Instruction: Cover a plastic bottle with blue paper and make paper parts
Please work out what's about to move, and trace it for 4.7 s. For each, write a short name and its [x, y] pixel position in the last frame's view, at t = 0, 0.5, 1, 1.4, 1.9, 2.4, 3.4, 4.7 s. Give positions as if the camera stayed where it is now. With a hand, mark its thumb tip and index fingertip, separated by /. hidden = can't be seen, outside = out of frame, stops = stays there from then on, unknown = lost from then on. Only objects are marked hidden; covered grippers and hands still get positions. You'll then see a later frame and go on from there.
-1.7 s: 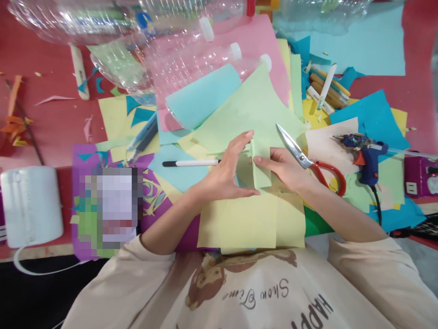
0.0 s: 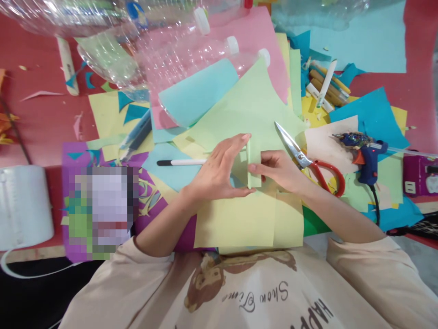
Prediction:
small green paper rolled into a stick: [254, 163] [253, 163] [251, 162] [248, 163] [246, 161] [248, 162] [245, 162] [244, 161]
blue hot glue gun: [365, 154] [365, 154] [365, 154] [365, 154] [365, 154] [368, 147] [347, 142] [299, 146]
left hand: [255, 194]/[250, 138] [256, 192]/[251, 138] [246, 159]/[249, 157] [246, 163]/[243, 164] [245, 160]/[240, 162] stops
right hand: [245, 170]/[260, 175] [244, 171]/[261, 175] [244, 171]/[259, 178] [241, 170]/[262, 179] [353, 158]/[360, 157] [358, 165]/[373, 160] [333, 165]/[336, 156] [281, 158]/[287, 162]

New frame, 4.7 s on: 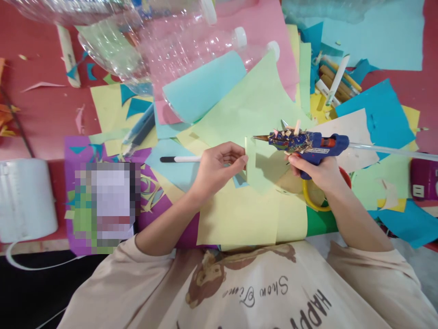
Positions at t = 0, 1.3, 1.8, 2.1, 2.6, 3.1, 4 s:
small green paper rolled into a stick: [250, 159] [247, 155] [245, 153] [243, 151] [240, 149] [238, 147] [234, 143]
blue hot glue gun: [311, 146] [306, 150] [304, 152] [302, 153] [300, 154] [299, 155] [297, 156]
left hand: [249, 159]/[244, 160] [244, 154]/[240, 157] [244, 152]/[238, 154] [243, 150]/[236, 152] [240, 147]/[234, 150] [238, 144]/[231, 147] [232, 141]/[228, 144]

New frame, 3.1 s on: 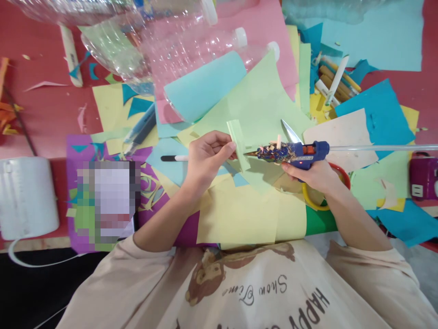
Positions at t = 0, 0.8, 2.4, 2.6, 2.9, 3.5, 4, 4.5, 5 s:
small green paper rolled into a stick: [237, 146] [234, 143] [229, 139] [226, 136] [226, 135] [235, 142] [244, 148] [252, 152] [253, 155]
blue hot glue gun: [298, 154] [296, 155] hidden hidden [331, 139] [364, 143] stops
left hand: [238, 143]/[231, 146] [231, 140]/[228, 144] [227, 134]/[221, 139] [225, 133]/[220, 139] [225, 133]/[218, 139] [232, 140]/[227, 145] [244, 149]/[236, 150] [250, 156]/[241, 156] [252, 159]/[242, 152]

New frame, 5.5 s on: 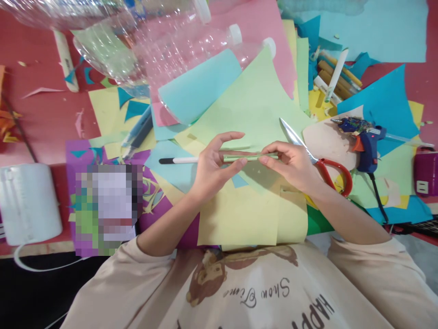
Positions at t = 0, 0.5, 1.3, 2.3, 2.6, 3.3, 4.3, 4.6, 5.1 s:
left hand: [250, 160]/[241, 137] [252, 163]/[252, 150] [251, 160]/[251, 153] [254, 166]/[242, 125] [253, 166]/[241, 125] [255, 167]/[260, 149] [257, 173]/[258, 149] [256, 168]/[258, 156] [252, 163]/[253, 157]
right hand: [257, 161]/[260, 160] [260, 161]/[262, 157] [260, 159]/[262, 159] [262, 162]/[263, 137] [262, 161]/[263, 139] [264, 160]/[266, 138] [261, 168]/[260, 148] [259, 170]/[260, 147] [261, 166]/[254, 159]

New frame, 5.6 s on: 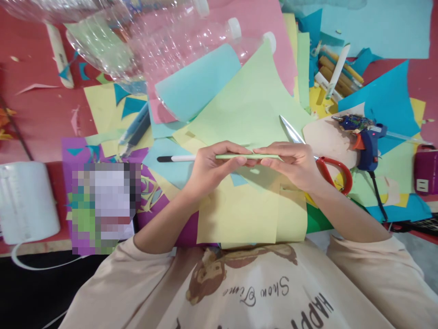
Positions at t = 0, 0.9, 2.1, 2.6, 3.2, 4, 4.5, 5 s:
small green paper rolled into a stick: [248, 156] [247, 156] [244, 152] [250, 165] [248, 179] [245, 176] [240, 173] [216, 173]
white pen with black tip: [185, 158] [185, 158] [185, 158] [185, 158] [185, 158] [185, 158] [185, 158] [158, 160]
thin green paper stick: [228, 147] [228, 147] [228, 147] [228, 147] [228, 147] [228, 147] [210, 150] [185, 156]
left hand: [249, 157]/[248, 154] [250, 154]/[246, 155] [248, 155]/[244, 151] [255, 166]/[258, 164] [244, 176]/[245, 176] [208, 168]/[205, 180] [233, 172]/[243, 173] [211, 177]/[214, 173]
right hand: [261, 164]/[252, 152] [260, 163]/[248, 152] [281, 134]/[275, 134] [281, 130]/[275, 133] [270, 139]/[271, 146] [287, 172]/[289, 181] [303, 169]/[303, 153] [292, 173]/[289, 181]

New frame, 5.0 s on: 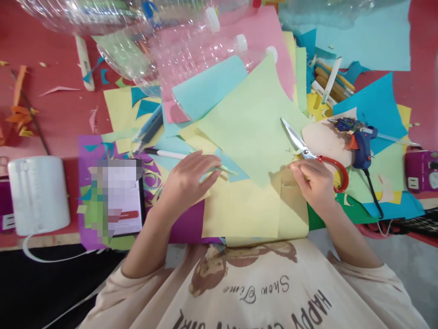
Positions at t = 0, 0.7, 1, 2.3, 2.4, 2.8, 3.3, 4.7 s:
small green paper rolled into a stick: [222, 168] [193, 166] stops
red and yellow scissors: [311, 157] [311, 157] [311, 157] [318, 151] stops
large light green paper sheet: [252, 120] [253, 116] [240, 122] [255, 180] [256, 180] [258, 181] [260, 182] [256, 183]
thin green paper stick: [195, 152] [195, 152] hidden hidden hidden hidden [189, 151] [201, 167]
left hand: [217, 173]/[220, 170] [205, 160]/[200, 172] [225, 155]/[235, 152] [223, 178]/[220, 160] unknown
right hand: [292, 169]/[290, 177] [279, 167]/[269, 163] [269, 181]/[257, 170] [314, 163]/[326, 144] [313, 164]/[326, 142] [285, 185]/[279, 170] [288, 181]/[282, 171] [295, 143]/[279, 140]

